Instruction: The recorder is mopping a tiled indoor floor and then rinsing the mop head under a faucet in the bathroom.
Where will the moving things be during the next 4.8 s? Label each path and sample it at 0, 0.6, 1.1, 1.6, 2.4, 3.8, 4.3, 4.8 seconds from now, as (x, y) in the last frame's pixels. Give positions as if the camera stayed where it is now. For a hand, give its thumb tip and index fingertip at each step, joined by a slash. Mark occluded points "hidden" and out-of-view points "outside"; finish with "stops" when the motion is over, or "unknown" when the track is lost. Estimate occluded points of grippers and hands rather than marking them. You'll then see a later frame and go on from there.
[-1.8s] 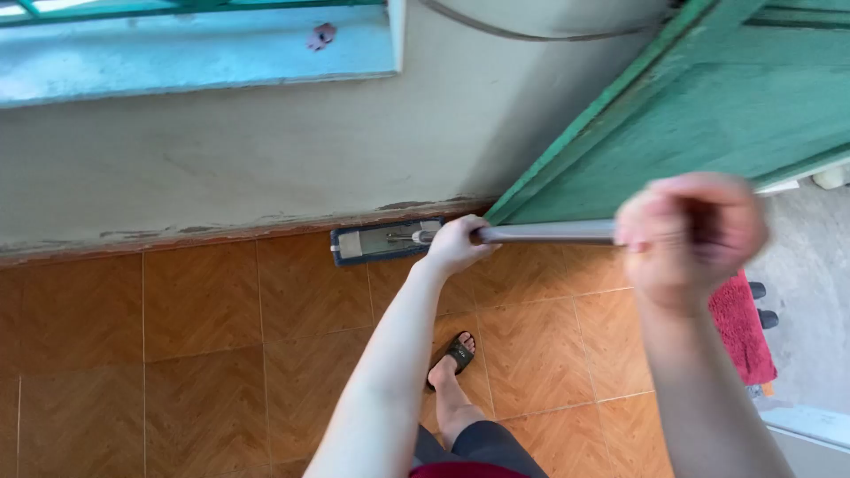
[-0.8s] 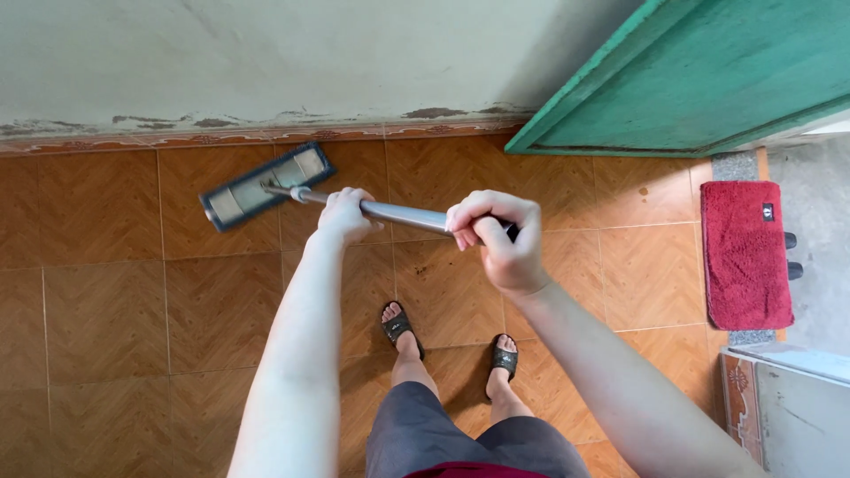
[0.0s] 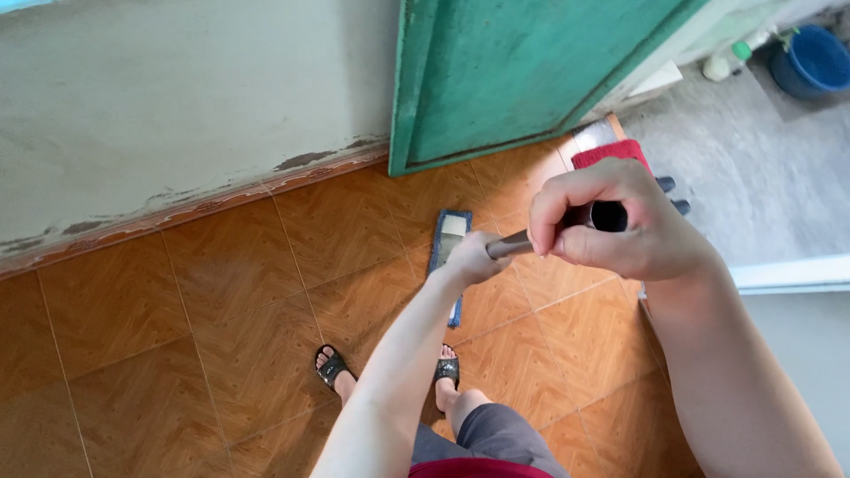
flat mop with metal handle: (499, 248) (246, 277) (307, 279) (569, 250) (673, 167) (657, 212) (659, 209) (666, 195)
red shaggy doormat: (614, 154) (614, 154) (614, 154) (614, 154) (614, 154) (614, 154) (605, 220) (705, 183)
left hand: (513, 260)/(508, 256) (293, 276)/(290, 267) (326, 283)/(324, 276) (537, 259)/(536, 254) (648, 195)/(642, 175) (658, 217)/(652, 214) (661, 213)/(657, 210) (669, 200)/(663, 197)
right hand: (563, 246)/(555, 248) (251, 275)/(248, 270) (382, 286)/(371, 294) (752, 248)/(734, 243) (782, 124)/(770, 120) (644, 277)/(640, 281) (637, 275)/(639, 286) (723, 196)/(713, 195)

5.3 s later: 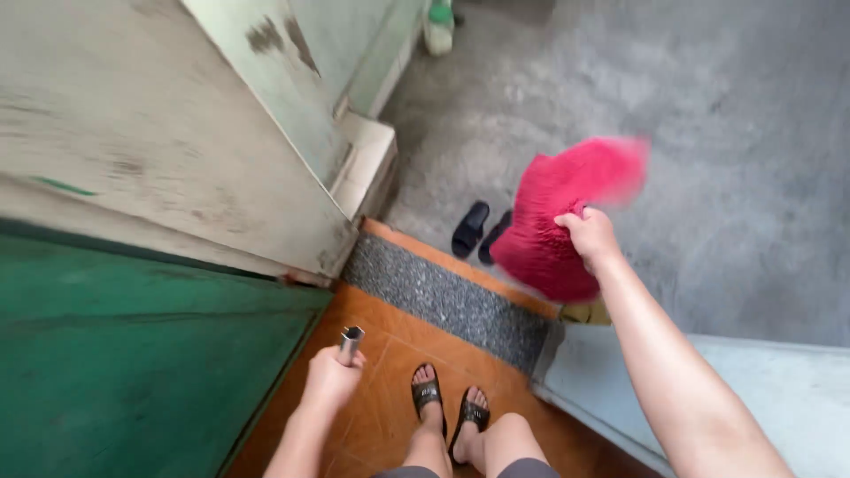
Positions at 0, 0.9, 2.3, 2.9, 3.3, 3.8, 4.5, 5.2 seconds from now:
flat mop with metal handle: (348, 348) (394, 162) (343, 257) (346, 261) (336, 265) (365, 271) (365, 261) (376, 269)
red shaggy doormat: (555, 212) (577, 172) (406, 120) (419, 108) (396, 129) (415, 167) (423, 158) (428, 173)
left hand: (357, 351)/(361, 353) (416, 191)/(400, 161) (365, 127)/(346, 142) (377, 144)/(370, 130) (365, 162)/(352, 165) (394, 181)/(388, 170) (388, 166)/(378, 159) (399, 180)/(393, 168)
right hand: (563, 231)/(565, 231) (601, 123)/(581, 117) (506, 55)/(516, 4) (450, 57)/(423, 28) (438, 52)/(431, 21) (432, 100)/(428, 94) (495, 109)/(485, 106) (471, 146)/(461, 146)

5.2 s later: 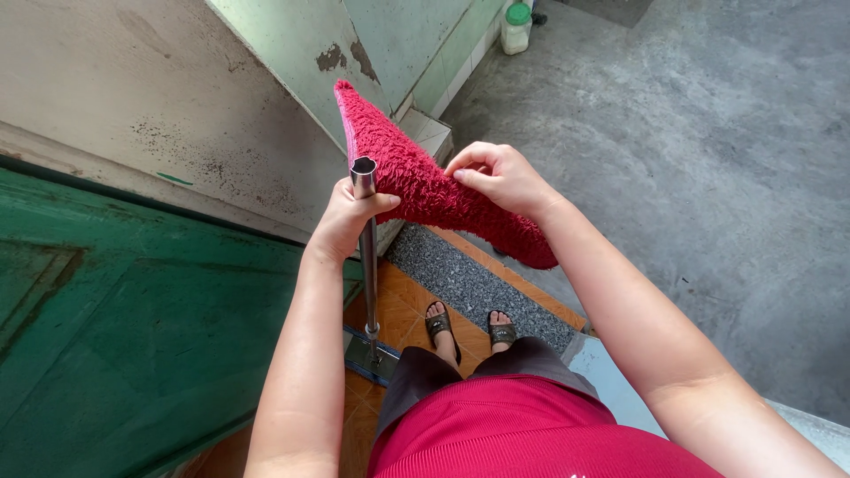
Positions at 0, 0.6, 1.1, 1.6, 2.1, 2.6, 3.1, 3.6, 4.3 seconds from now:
flat mop with metal handle: (368, 263) (377, 266) (381, 264) (365, 267) (368, 264) (373, 268) (385, 267) (362, 265) (352, 265)
red shaggy doormat: (432, 189) (438, 200) (458, 210) (427, 196) (437, 207) (443, 219) (454, 192) (445, 207) (462, 233)
left hand: (394, 198)/(392, 187) (404, 202)/(402, 194) (410, 205)/(400, 199) (389, 201)/(380, 186) (395, 201)/(393, 192) (401, 205)/(400, 198) (427, 204)/(421, 198) (390, 200)/(378, 198) (388, 187)/(388, 181)
right hand: (456, 176)/(449, 175) (452, 193)/(451, 188) (488, 188)/(488, 189) (445, 189)/(438, 184) (446, 193)/(445, 195) (453, 208)/(453, 203) (478, 171)/(484, 167) (500, 179)/(496, 137) (455, 166)/(446, 155)

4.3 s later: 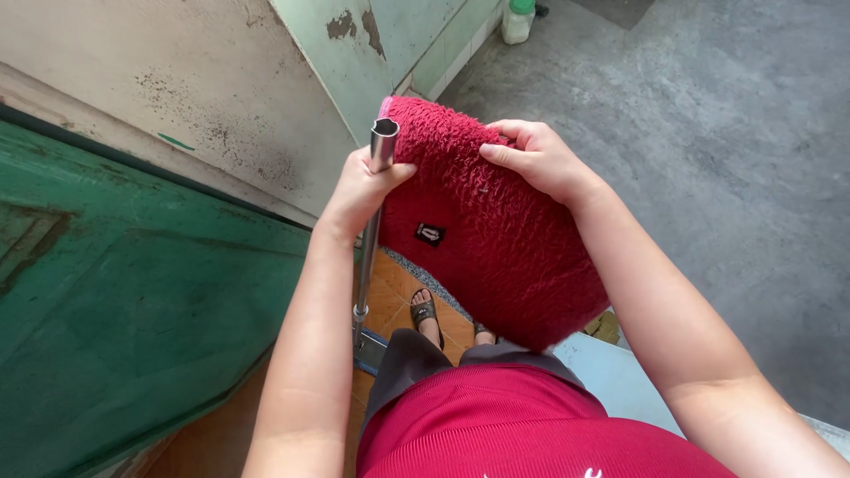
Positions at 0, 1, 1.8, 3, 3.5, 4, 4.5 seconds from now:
flat mop with metal handle: (368, 250) (373, 253) (359, 253) (355, 259) (334, 262) (338, 258) (378, 253)
red shaggy doormat: (485, 223) (460, 203) (445, 213) (449, 213) (475, 194) (501, 105) (565, 150)
left hand: (412, 169)/(412, 164) (406, 181)/(398, 179) (385, 189)/(368, 189) (371, 209)/(362, 193) (342, 218)/(339, 188) (344, 199)/(324, 128) (422, 186)/(410, 124)
right hand: (484, 153)/(473, 141) (496, 182)/(495, 179) (509, 187)/(506, 176) (556, 200)/(543, 198) (577, 173)/(553, 148) (574, 152)/(554, 104) (549, 103)/(530, 104)

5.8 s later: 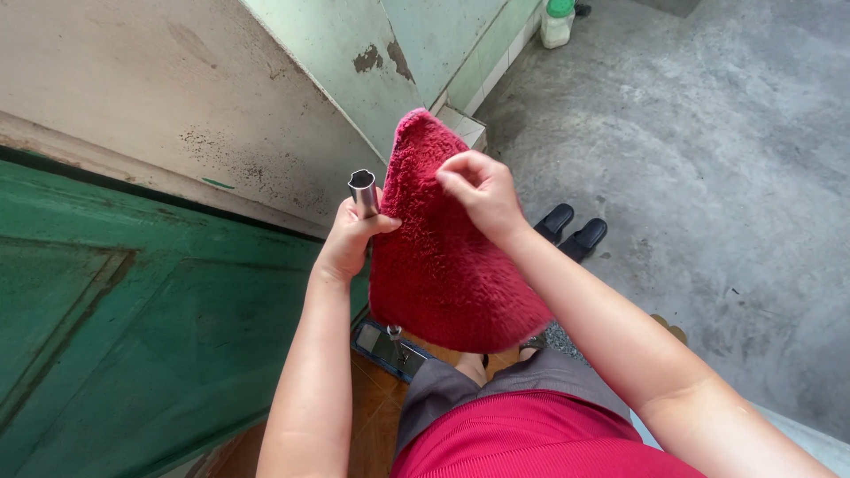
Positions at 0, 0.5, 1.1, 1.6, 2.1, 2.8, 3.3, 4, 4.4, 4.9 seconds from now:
flat mop with metal handle: (367, 207) (394, 195) (334, 192) (346, 197) (342, 200) (334, 219) (312, 218) (395, 230) (380, 213) (392, 175)
red shaggy doormat: (441, 252) (455, 227) (420, 232) (431, 229) (429, 224) (430, 248) (410, 253) (458, 102) (441, 159) (464, 107)
left hand: (393, 223)/(391, 208) (421, 216)/(415, 203) (365, 212)/(349, 201) (374, 215)/(359, 204) (369, 221)/(354, 213) (364, 239)/(355, 225) (352, 228)/(345, 198) (427, 163)/(421, 140) (422, 171)/(431, 147) (434, 116)/(438, 88)
right hand: (443, 178)/(443, 175) (457, 234)/(457, 226) (530, 206)/(529, 197) (466, 236)/(465, 229) (495, 214)/(496, 208) (495, 230)/(505, 207) (467, 230)/(462, 218) (480, 128)/(466, 117) (458, 116)/(476, 93) (466, 142)/(482, 118)

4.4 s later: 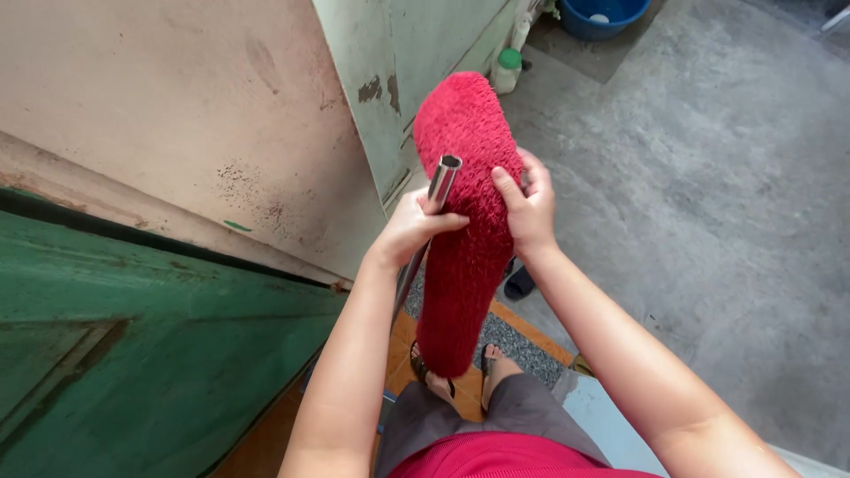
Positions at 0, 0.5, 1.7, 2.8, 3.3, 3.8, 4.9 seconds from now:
flat mop with metal handle: (410, 270) (412, 225) (435, 130) (362, 294) outside outside outside
red shaggy doormat: (467, 212) (468, 172) (427, 174) (399, 285) stops
left hand: (465, 228)/(467, 202) (460, 168)/(458, 139) (440, 140)/(436, 138) (409, 221)/(399, 223) (289, 441)/(267, 446) outside outside
right hand: (499, 174)/(509, 152) (488, 196)/(492, 170) (439, 170)/(440, 173) (387, 157)/(373, 148) outside outside outside

